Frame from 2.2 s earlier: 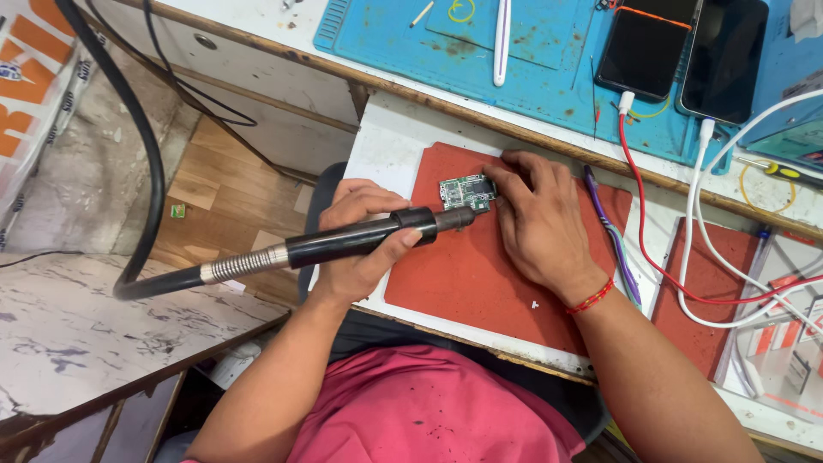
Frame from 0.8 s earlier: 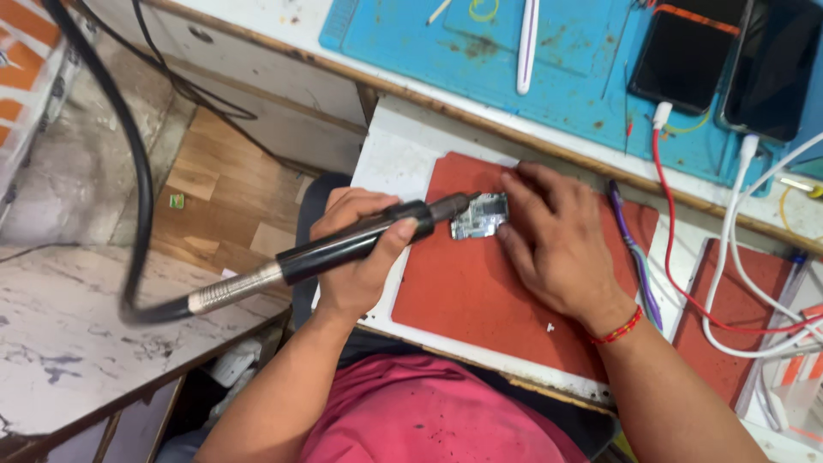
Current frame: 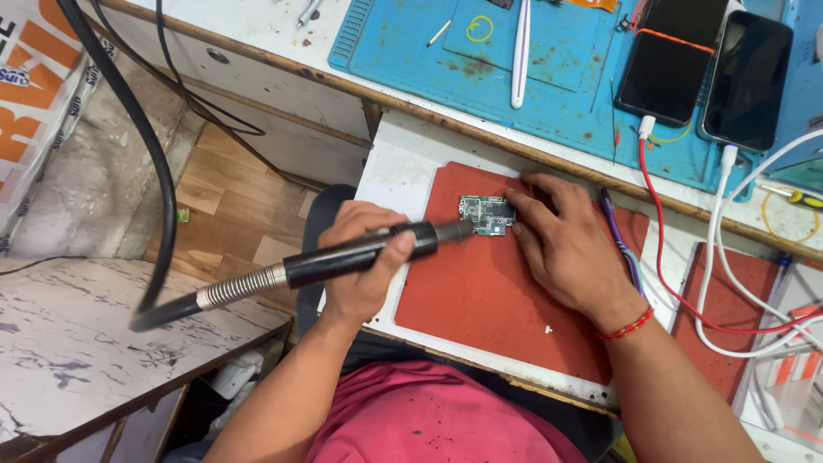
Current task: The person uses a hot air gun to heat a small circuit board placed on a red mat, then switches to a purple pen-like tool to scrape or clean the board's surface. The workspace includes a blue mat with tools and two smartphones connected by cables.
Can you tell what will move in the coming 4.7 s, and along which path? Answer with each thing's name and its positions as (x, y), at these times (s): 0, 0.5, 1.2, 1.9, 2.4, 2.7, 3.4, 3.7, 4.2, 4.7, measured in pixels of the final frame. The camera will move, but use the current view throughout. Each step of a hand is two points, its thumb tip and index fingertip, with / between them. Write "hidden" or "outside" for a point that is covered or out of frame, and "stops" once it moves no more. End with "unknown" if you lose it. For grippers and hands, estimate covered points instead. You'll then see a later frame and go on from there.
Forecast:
black hot air gun: (364, 253) (372, 259) (365, 252) (380, 259) (379, 261) (372, 247) (382, 261) (376, 244) (370, 240) (363, 243)
small green circuit board: (486, 215) (491, 210) (478, 221) (471, 224) (471, 224) (474, 220) (483, 216) (485, 218) (495, 215) (496, 215)
left hand: (412, 240)/(402, 225) (425, 252)/(412, 232) (420, 248)/(403, 224) (436, 264)/(418, 231) (436, 260)/(416, 229) (429, 241)/(404, 215) (441, 263)/(419, 233) (431, 234)/(409, 213) (422, 231)/(400, 208) (417, 230)/(396, 209)
right hand: (517, 229)/(509, 191) (519, 218)/(513, 184) (509, 231)/(504, 198) (502, 237)/(497, 204) (502, 234)/(498, 204) (504, 233)/(501, 199) (513, 226)/(511, 194) (502, 241)/(503, 194) (511, 237)/(514, 190) (512, 236)/(513, 190)

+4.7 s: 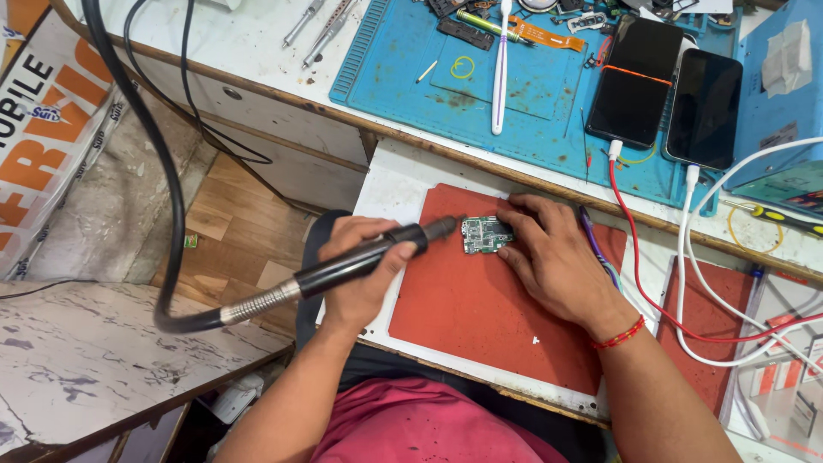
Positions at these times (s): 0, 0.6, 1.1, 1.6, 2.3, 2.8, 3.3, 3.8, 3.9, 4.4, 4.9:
black hot air gun: (364, 261) (381, 278) (380, 281) (378, 278) (377, 278) (374, 276) (379, 280) (375, 278) (365, 261) stops
small green circuit board: (486, 234) (488, 234) (484, 240) (469, 243) (470, 244) (468, 243) (472, 246) (472, 243) stops
left hand: (413, 248)/(393, 230) (434, 285)/(416, 264) (433, 285)/(417, 256) (429, 282)/(415, 251) (428, 280)/(413, 249) (427, 277)/(411, 251) (428, 280)/(415, 255) (423, 282)/(411, 258) (411, 250)/(395, 233) (413, 257)/(398, 237) (411, 260)/(392, 239)
right hand: (502, 253)/(501, 210) (503, 255)/(502, 210) (513, 251)/(502, 212) (498, 251)/(496, 219) (497, 252)/(492, 221) (495, 253)/(492, 221) (500, 253)/(496, 223) (500, 253)/(495, 221) (499, 252)/(495, 222) (502, 251)/(496, 220) (493, 267)/(491, 218)

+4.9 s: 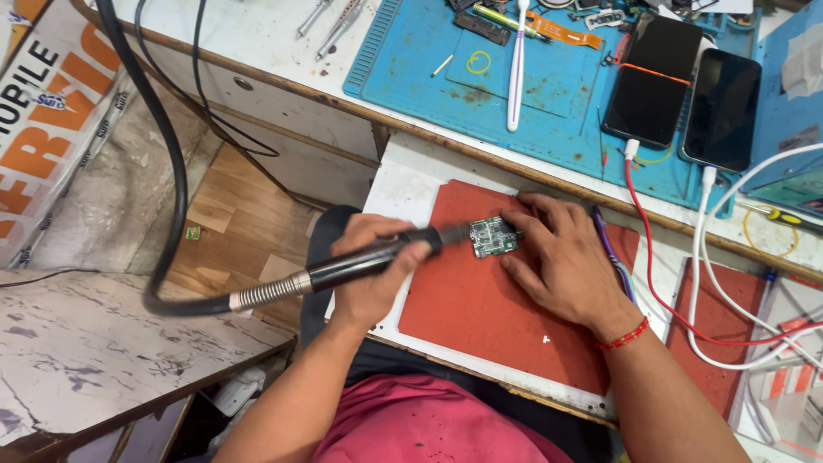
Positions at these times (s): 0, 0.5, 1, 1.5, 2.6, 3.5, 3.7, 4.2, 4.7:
black hot air gun: (378, 258) (385, 267) (382, 271) (394, 279) (376, 258) (360, 266) (365, 275) stops
left hand: (426, 253)/(407, 231) (438, 264)/(417, 245) (436, 272)/(419, 249) (448, 285)/(429, 251) (432, 251)/(410, 230) (416, 257)/(392, 233) (421, 270)/(400, 247) stops
right hand: (507, 262)/(506, 212) (519, 256)/(508, 211) (519, 244)/(516, 212) (512, 246)/(510, 213) stops

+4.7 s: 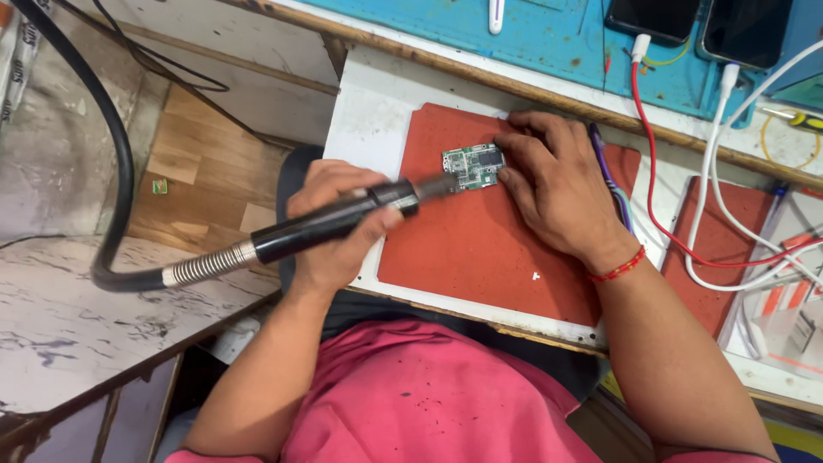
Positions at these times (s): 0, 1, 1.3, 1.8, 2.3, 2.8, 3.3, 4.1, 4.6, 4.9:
black hot air gun: (339, 221) (340, 232) (345, 231) (343, 220) (346, 216) (345, 210) (344, 210) (352, 222) (350, 221) (362, 234)
small green circuit board: (473, 167) (471, 167) (470, 166) (473, 165) (463, 175) (462, 182) (462, 183) (459, 175) stops
left hand: (401, 216)/(378, 188) (402, 227)/(380, 196) (407, 229)/(383, 198) (402, 210)/(379, 187) (406, 206)/(379, 182) (404, 201)/(374, 174) (403, 199)/(376, 175) (412, 227)/(398, 194) (411, 226)/(392, 189) (423, 240)/(401, 199)
right hand: (504, 173)/(500, 139) (502, 175)/(497, 139) (502, 173)/(496, 138) (504, 171)/(497, 136) (491, 191)/(487, 146) (494, 193)/(488, 156) (493, 193)/(489, 158) (494, 182)/(485, 147) stops

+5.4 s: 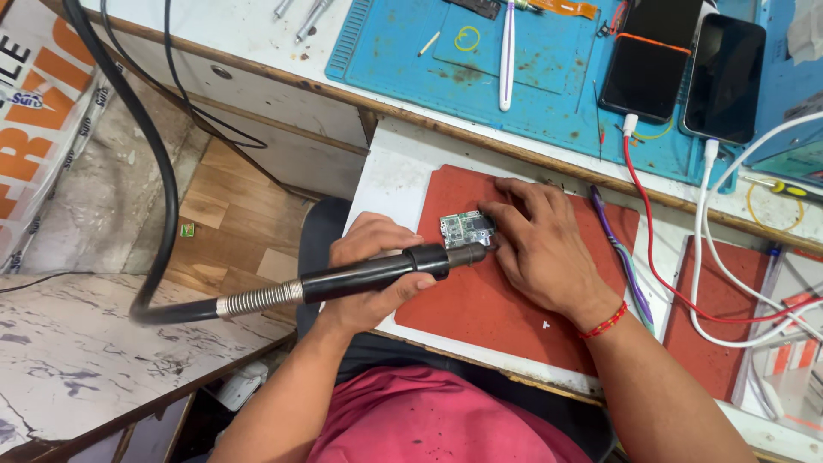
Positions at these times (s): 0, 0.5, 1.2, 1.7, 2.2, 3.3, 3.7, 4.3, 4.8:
black hot air gun: (378, 273) (365, 270) (361, 267) (362, 263) (357, 263) (363, 273) (374, 275) (367, 263) (352, 260)
small green circuit board: (467, 230) (469, 231) (478, 226) (479, 226) (480, 231) (479, 232) (476, 224) (486, 229) (470, 232)
left hand: (433, 282)/(414, 246) (419, 269)/(402, 242) (416, 271)/(401, 245) (416, 261)/(396, 239) (408, 258)/(391, 233) (417, 272)/(398, 246) (425, 275)/(406, 246) (420, 245)/(399, 231) (396, 253)/(385, 237)
right hand: (502, 241)/(484, 205) (503, 251)/(489, 206) (505, 245)/(494, 203) (510, 245)/(495, 203) (509, 237)/(497, 202) (508, 238)/(503, 203) (506, 234)/(499, 200) (517, 234)/(511, 201) (501, 240)/(496, 208)

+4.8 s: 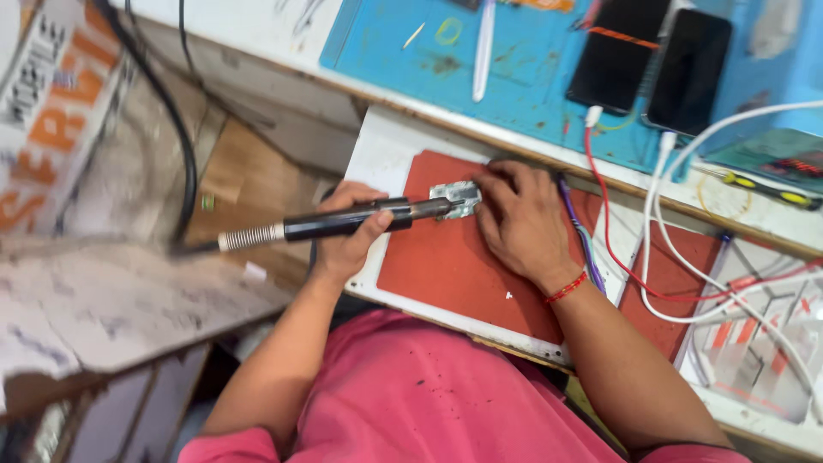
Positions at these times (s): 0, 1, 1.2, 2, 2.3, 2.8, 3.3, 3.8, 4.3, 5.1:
black hot air gun: (351, 221) (366, 226) (369, 229) (365, 229) (368, 220) (363, 220) (358, 212) (359, 214) (351, 211) (357, 240)
left hand: (389, 215)/(381, 202) (408, 218)/(391, 213) (408, 225)/(394, 208) (410, 232)/(398, 212) (411, 211)/(391, 193) (407, 211)/(386, 195) (398, 201)/(380, 186) (402, 204)/(385, 187) (392, 196)/(377, 184) (396, 232)/(383, 213)

